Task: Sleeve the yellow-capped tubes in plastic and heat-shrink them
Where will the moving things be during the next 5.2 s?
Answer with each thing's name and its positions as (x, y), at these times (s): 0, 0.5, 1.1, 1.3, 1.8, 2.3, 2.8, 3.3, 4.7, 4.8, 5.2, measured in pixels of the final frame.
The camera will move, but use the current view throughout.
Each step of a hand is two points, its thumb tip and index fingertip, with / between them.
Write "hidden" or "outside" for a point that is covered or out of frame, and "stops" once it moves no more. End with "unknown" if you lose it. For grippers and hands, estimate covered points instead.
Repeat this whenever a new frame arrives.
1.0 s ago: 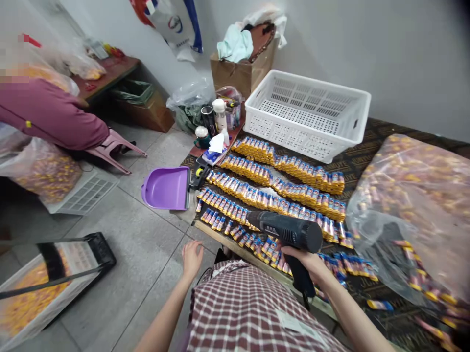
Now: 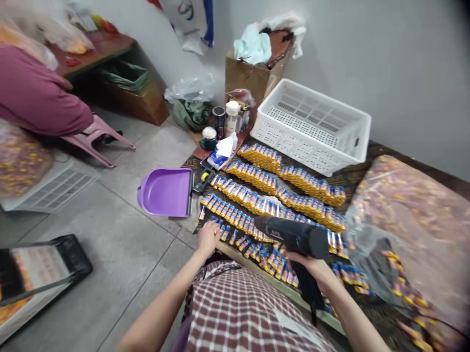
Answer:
black heat gun: (298, 239) (387, 312) (388, 317) (354, 288) (310, 259) (365, 300) (415, 346) (423, 340) (300, 246) (289, 238) (255, 217)
loose batch of yellow-capped tubes: (250, 240) (257, 240) (264, 249) (258, 248) (258, 248) (264, 248) (274, 251) (284, 257) (269, 256) stops
left hand: (217, 230)/(221, 226) (272, 243)/(272, 228) (282, 269)/(288, 268) (248, 260)/(254, 257) (216, 255)/(220, 251) (257, 239)/(257, 232) (287, 257)/(280, 239) (306, 271)/(311, 263) (207, 257)/(210, 252) (204, 258)/(207, 253) (190, 265)/(195, 258)
right hand: (286, 253)/(285, 254) (365, 320)/(355, 316) (368, 325)/(356, 321) (341, 302)/(332, 299) (301, 277)/(296, 275) (351, 315)/(344, 313) outside/(383, 347) (404, 346)/(388, 339) (292, 264)/(287, 261) (281, 257)/(278, 253) (247, 235)/(246, 232)

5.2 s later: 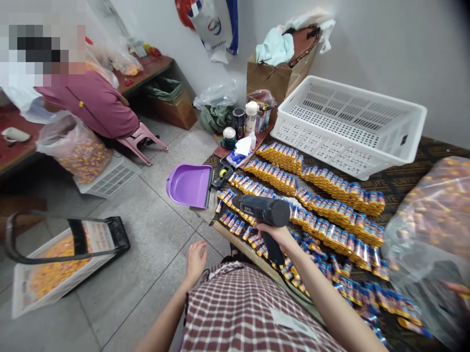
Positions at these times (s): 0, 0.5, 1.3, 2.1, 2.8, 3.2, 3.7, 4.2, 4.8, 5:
black heat gun: (265, 210) (306, 246) (393, 312) outside (382, 300) (341, 271) (320, 258) (285, 223) (279, 219) (328, 256)
loose batch of yellow-capped tubes: (253, 235) (253, 235) (282, 248) (274, 247) (267, 244) stops
left hand: (204, 251)/(208, 246) (221, 213)/(224, 211) (274, 232)/(267, 222) (312, 256)/(303, 235) (240, 243)/(241, 241) (231, 242)/(232, 241) (218, 235)/(220, 234) (215, 228)/(218, 227) (220, 216)/(223, 213) (245, 209)/(240, 198)
right hand: (255, 225)/(255, 224) (290, 258)/(288, 257) (363, 315)/(358, 314) outside (363, 313)/(356, 309) (326, 286)/(322, 287) (305, 271)/(303, 272) (273, 236)/(271, 237) (268, 232)/(269, 233) (309, 266)/(307, 269)

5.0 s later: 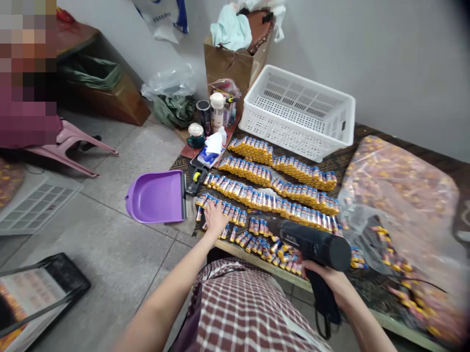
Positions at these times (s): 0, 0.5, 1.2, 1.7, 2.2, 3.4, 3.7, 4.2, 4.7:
black heat gun: (314, 245) (365, 277) (398, 293) (355, 268) (305, 246) (240, 213) (282, 231) (283, 234) (242, 215)
loose batch of yellow-capped tubes: (253, 235) (253, 234) (251, 233) (248, 235) (248, 235) (248, 235) (248, 235) (246, 233) (230, 231)
left hand: (228, 213)/(221, 202) (255, 225)/(239, 208) (293, 239)/(285, 221) (233, 239)/(232, 234) (208, 235)/(209, 230) (179, 218)/(182, 215) (212, 206)/(205, 192) (221, 222)/(218, 213) (193, 230)/(194, 224)
right hand: (301, 260)/(299, 261) (348, 288)/(339, 286) (382, 305)/(369, 298) (347, 286)/(337, 284) (298, 265)/(296, 267) (232, 229)/(235, 229) (268, 245)/(267, 246) (269, 248)/(267, 251) (235, 230)/(236, 231)

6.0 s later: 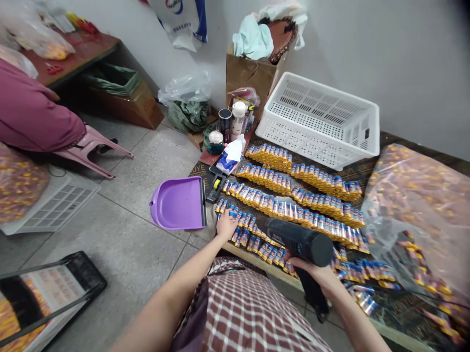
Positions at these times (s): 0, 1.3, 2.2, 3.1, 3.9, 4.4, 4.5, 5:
black heat gun: (301, 242) (287, 242) (424, 300) (318, 250) (428, 310) outside outside (411, 301)
loose batch of yellow-capped tubes: (263, 242) (267, 244) (307, 252) (298, 260) (312, 258) (318, 263) stops
left hand: (235, 221)/(232, 213) (230, 216)/(226, 209) (278, 242)/(276, 229) (248, 223)/(243, 211) (279, 239)/(278, 235) (313, 257)/(298, 234) (312, 259)/(298, 234) (283, 239)/(281, 228)
right hand: (289, 257)/(287, 256) (281, 260)/(283, 263) (412, 313)/(395, 310) (317, 270)/(314, 269) (412, 324)/(400, 323) outside/(456, 349) outside/(452, 340) (407, 320)/(387, 314)

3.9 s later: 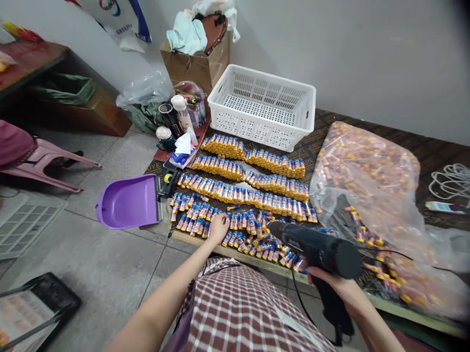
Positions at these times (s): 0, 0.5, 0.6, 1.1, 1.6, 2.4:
black heat gun: (322, 252) (376, 274) (371, 270) (317, 250) (274, 235) (327, 250)
loose batch of yellow-capped tubes: (236, 228) (246, 232) (242, 230) (239, 230) (232, 230) (239, 228)
left hand: (227, 221)/(228, 217) (261, 232)/(249, 214) (261, 234)/(249, 214) (235, 221)/(234, 211) (208, 212)/(209, 206) (249, 229)/(245, 219)
right hand: (308, 266)/(305, 269) (356, 285)/(348, 281) (359, 282)/(347, 275) (310, 265)/(302, 265) (270, 254)/(268, 254) (315, 262)/(308, 262)

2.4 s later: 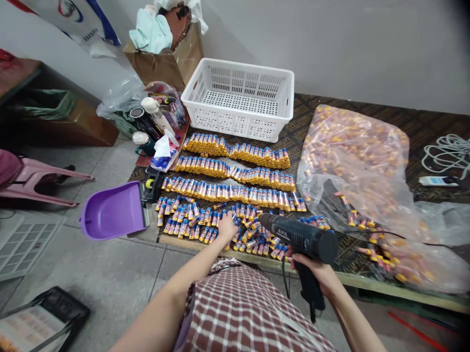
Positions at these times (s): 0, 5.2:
black heat gun: (304, 240) (396, 219)
loose batch of yellow-capped tubes: (226, 226) (248, 234)
left hand: (236, 226)/(232, 216) (257, 218)/(249, 213)
right hand: (292, 253)/(287, 254) (382, 231)/(374, 227)

